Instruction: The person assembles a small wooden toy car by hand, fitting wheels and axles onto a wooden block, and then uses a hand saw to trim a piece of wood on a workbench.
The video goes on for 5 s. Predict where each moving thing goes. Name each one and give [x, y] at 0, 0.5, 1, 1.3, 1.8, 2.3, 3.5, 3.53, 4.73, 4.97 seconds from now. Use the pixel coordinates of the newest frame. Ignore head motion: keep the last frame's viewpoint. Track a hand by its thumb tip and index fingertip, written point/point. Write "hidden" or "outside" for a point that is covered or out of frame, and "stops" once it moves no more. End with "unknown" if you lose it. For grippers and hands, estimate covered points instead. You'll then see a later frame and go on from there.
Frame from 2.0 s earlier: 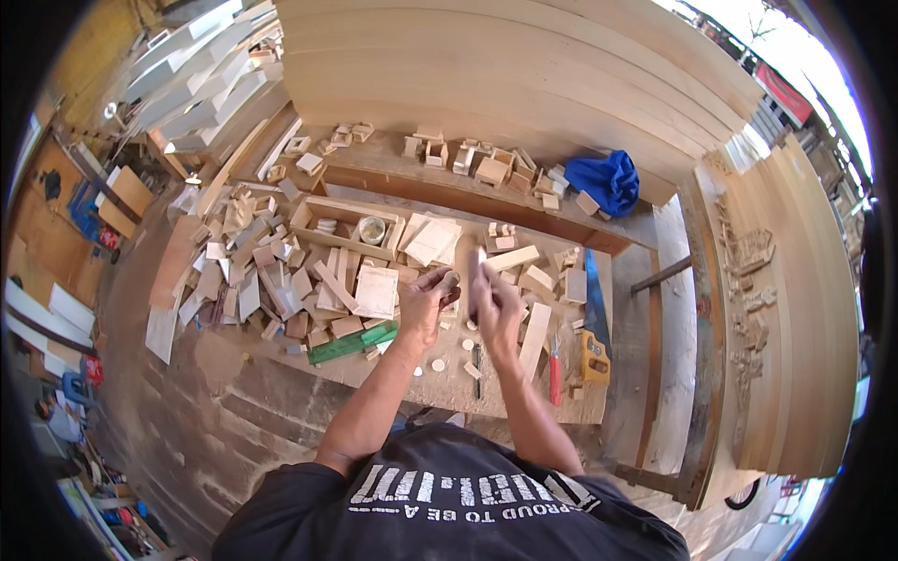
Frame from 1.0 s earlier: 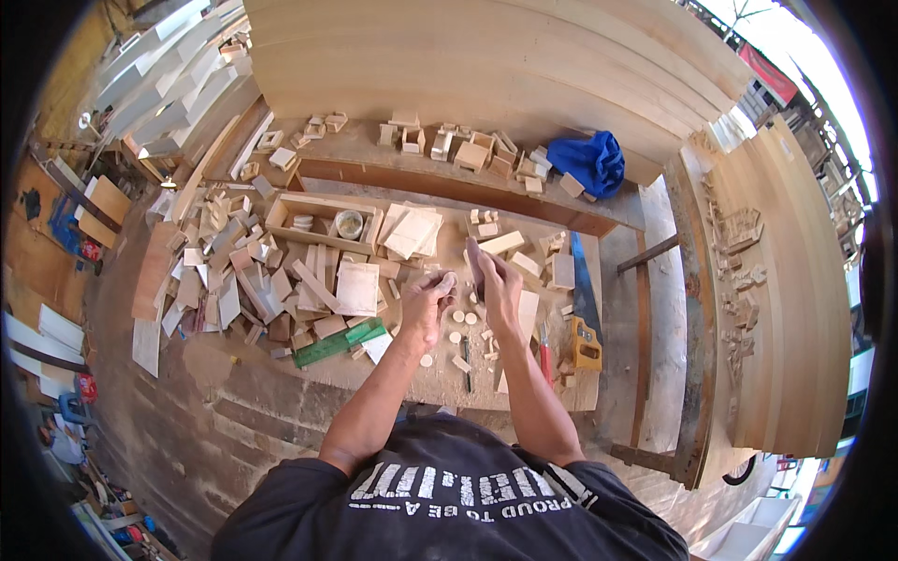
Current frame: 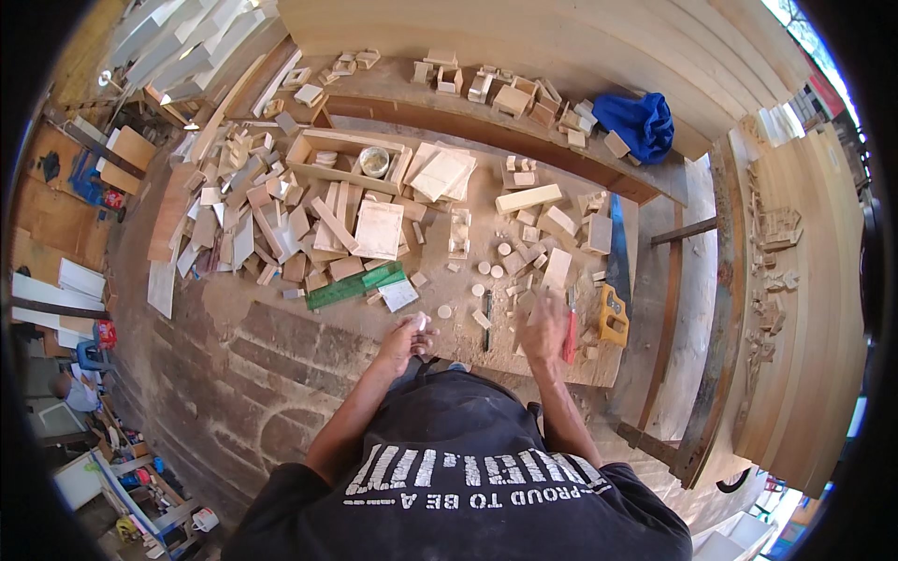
small wooden toy car: [459, 234] [459, 234] [460, 238] [465, 239] [458, 234] [460, 234] [479, 237] stops
folded reddish-brown sandpaper: [532, 317] [552, 309] stops
small wooden wheel piece: [421, 323] [471, 284] hidden hidden hidden hidden hidden hidden hidden hidden
left hand: [418, 312]/[430, 321] [476, 273]/[482, 293] [455, 236]/[441, 233] [462, 240]/[451, 234] [452, 238]/[441, 229] [453, 237]/[444, 228] [475, 248]/[474, 228] stops
right hand: [522, 307]/[539, 284] [476, 295]/[476, 277] [472, 235]/[475, 220] [476, 237]/[479, 223] [469, 232]/[471, 220] [471, 231]/[474, 219] [487, 236]/[492, 235] stops

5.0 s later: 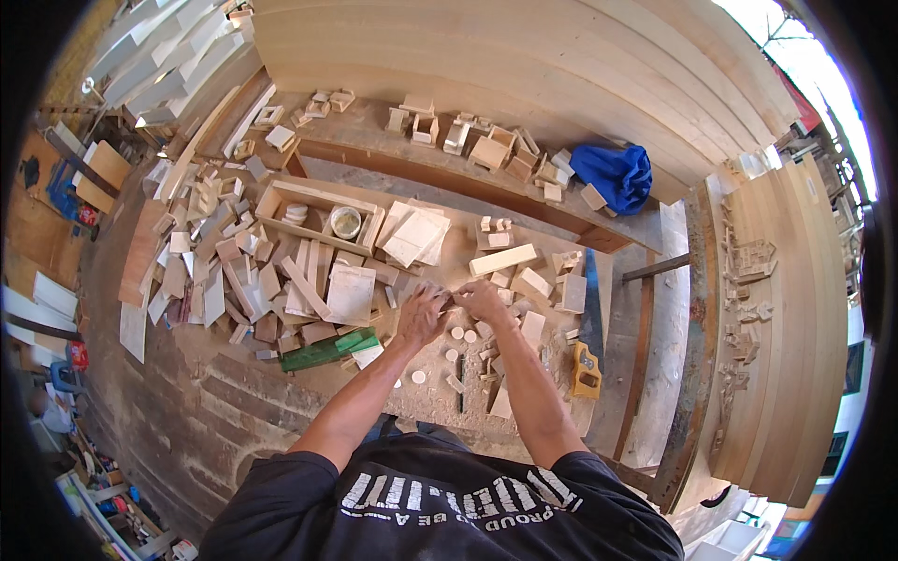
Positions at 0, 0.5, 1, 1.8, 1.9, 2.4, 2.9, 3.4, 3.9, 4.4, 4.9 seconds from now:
small wooden toy car: [450, 300] [437, 303] [441, 309] [434, 315] [433, 316] [436, 324] [451, 328] [451, 327] [464, 335] stops
left hand: [448, 314]/[448, 295] [418, 308]/[407, 303] [426, 316]/[426, 323] [422, 326]/[430, 301] [421, 328]/[428, 298] [433, 343]/[432, 300] [453, 342]/[448, 300] [451, 326]/[450, 305] [455, 327]/[452, 310] [457, 331]/[456, 314] [454, 336]/[452, 316]
right hand: [453, 298]/[459, 294] [469, 293]/[473, 286] [460, 322]/[461, 299] [483, 352]/[472, 341] [487, 354]/[477, 341] [467, 343]/[474, 325] [477, 349]/[483, 332] [451, 365]/[490, 320] [458, 357]/[497, 323] [457, 361]/[495, 333] [455, 362]/[494, 337]

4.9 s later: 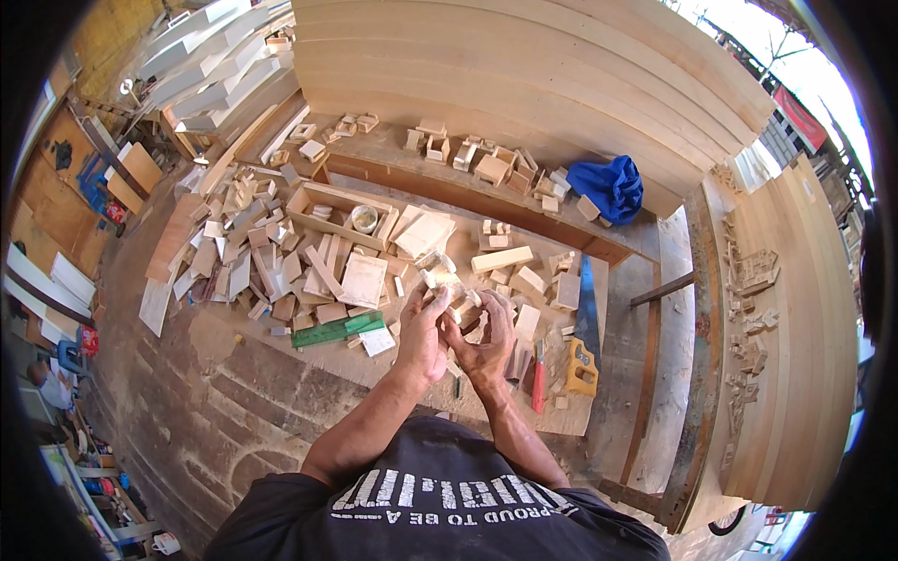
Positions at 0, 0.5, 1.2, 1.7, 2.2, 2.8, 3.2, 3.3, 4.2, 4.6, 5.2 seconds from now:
small wooden toy car: [449, 288] [447, 287] [449, 288] [454, 284] [438, 307] [451, 295] stops
left hand: [444, 291]/[444, 277] [441, 290]/[443, 273] [457, 310]/[443, 269] [463, 319]/[455, 273] [428, 332]/[430, 281] [430, 306]/[432, 270] [435, 302]/[440, 283] stops
right hand: [446, 320]/[479, 295] [446, 320]/[479, 296] [470, 326]/[490, 284] [460, 331]/[467, 298] [460, 328]/[475, 284] [461, 311]/[467, 286] [453, 289]/[453, 285] [451, 288]/[454, 287] [454, 284]/[460, 285] [446, 309]/[449, 279] [462, 314]/[468, 283]

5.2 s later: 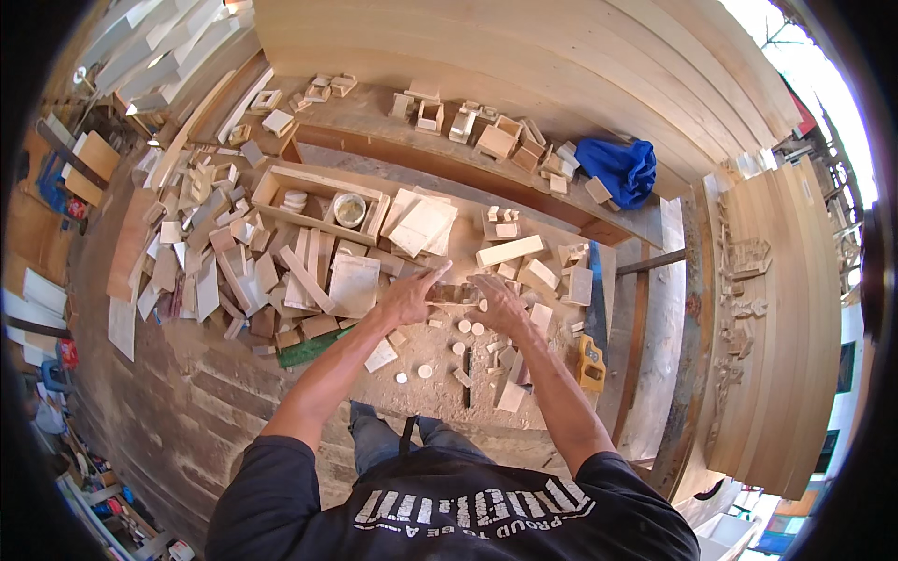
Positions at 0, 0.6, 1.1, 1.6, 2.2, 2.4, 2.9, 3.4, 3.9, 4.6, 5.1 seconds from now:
small wooden toy car: [453, 295] [452, 294] [450, 296] [439, 295] [440, 289] [444, 292] [442, 278] [440, 281] [445, 296] stops
left hand: [440, 304]/[447, 265] [438, 302]/[442, 269] [435, 306]/[429, 260] [421, 271]/[417, 291] [396, 275]/[382, 290] [428, 274]/[423, 254] [430, 289]/[437, 258] [439, 286]/[434, 258] [435, 300]/[444, 258] [423, 310]/[439, 273] [422, 309]/[440, 272]
right hand: [468, 314]/[472, 278] [466, 306]/[466, 283] [468, 310]/[474, 273] [463, 284]/[465, 297] [532, 340]/[525, 347] [534, 396]/[527, 399] [521, 459]/[520, 460] [454, 484]/[454, 486] [451, 484]/[453, 485] [459, 312]/[460, 288] [456, 312]/[456, 293]

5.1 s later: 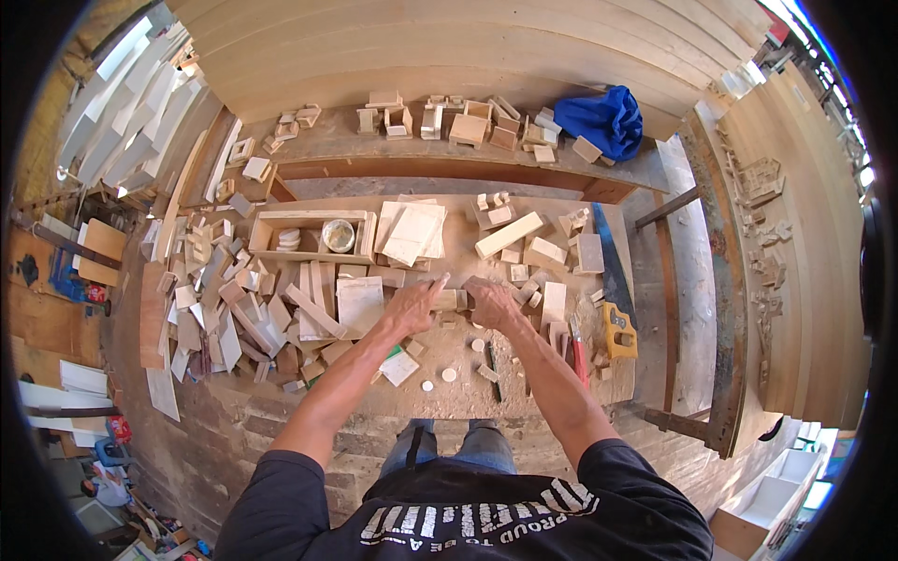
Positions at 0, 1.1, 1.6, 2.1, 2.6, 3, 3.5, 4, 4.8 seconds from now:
small wooden toy car: [450, 300] [444, 299] [445, 298] [450, 299] [451, 301] [452, 302] [446, 290] [446, 305] [450, 332]
left hand: [435, 314]/[445, 273] [395, 366]/[383, 334] [398, 375]/[386, 345] [430, 320]/[431, 275] [438, 314]/[442, 276] [437, 316]/[443, 273] [399, 314]/[378, 282] [423, 341]/[416, 297] [419, 333]/[438, 321]
right hand: [470, 309]/[466, 290] [457, 309]/[452, 295] [458, 311]/[451, 294] [465, 316]/[460, 277] [462, 316]/[456, 281] [463, 314]/[461, 282] [451, 307]/[454, 281] [454, 325]/[461, 286] [485, 335]/[461, 294]

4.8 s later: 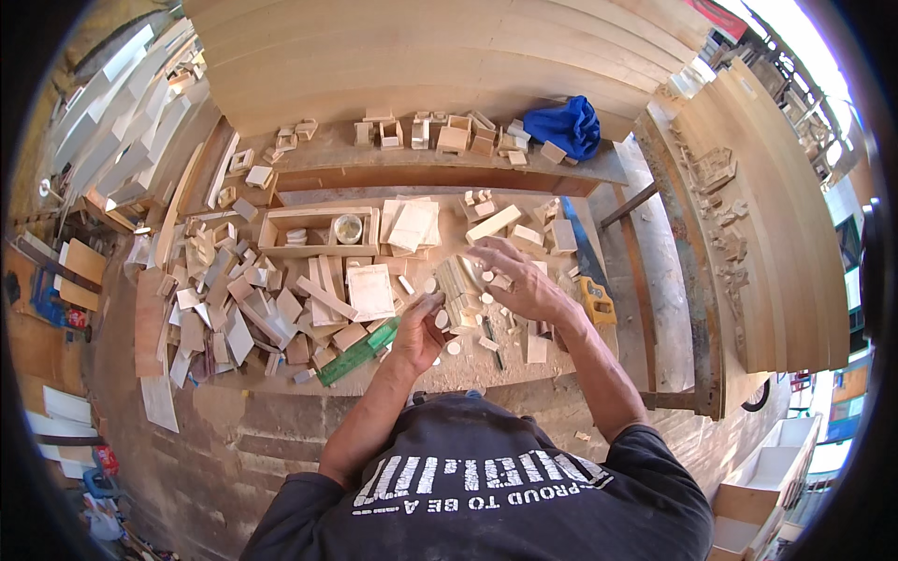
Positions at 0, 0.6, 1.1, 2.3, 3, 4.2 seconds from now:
small wooden toy car: [462, 290] [470, 287] [462, 290] [456, 266] [453, 265] [448, 259]
left hand: [434, 295]/[446, 288] [434, 314]/[438, 310] [451, 315]/[412, 271] [371, 353]/[349, 336] [371, 394]/[365, 388] [444, 267]/[437, 247]
right hand: [492, 286]/[471, 251] [497, 282]/[476, 263] [482, 300]/[471, 274] [478, 269]/[469, 255] [470, 260]/[461, 239] [545, 440]/[547, 440]

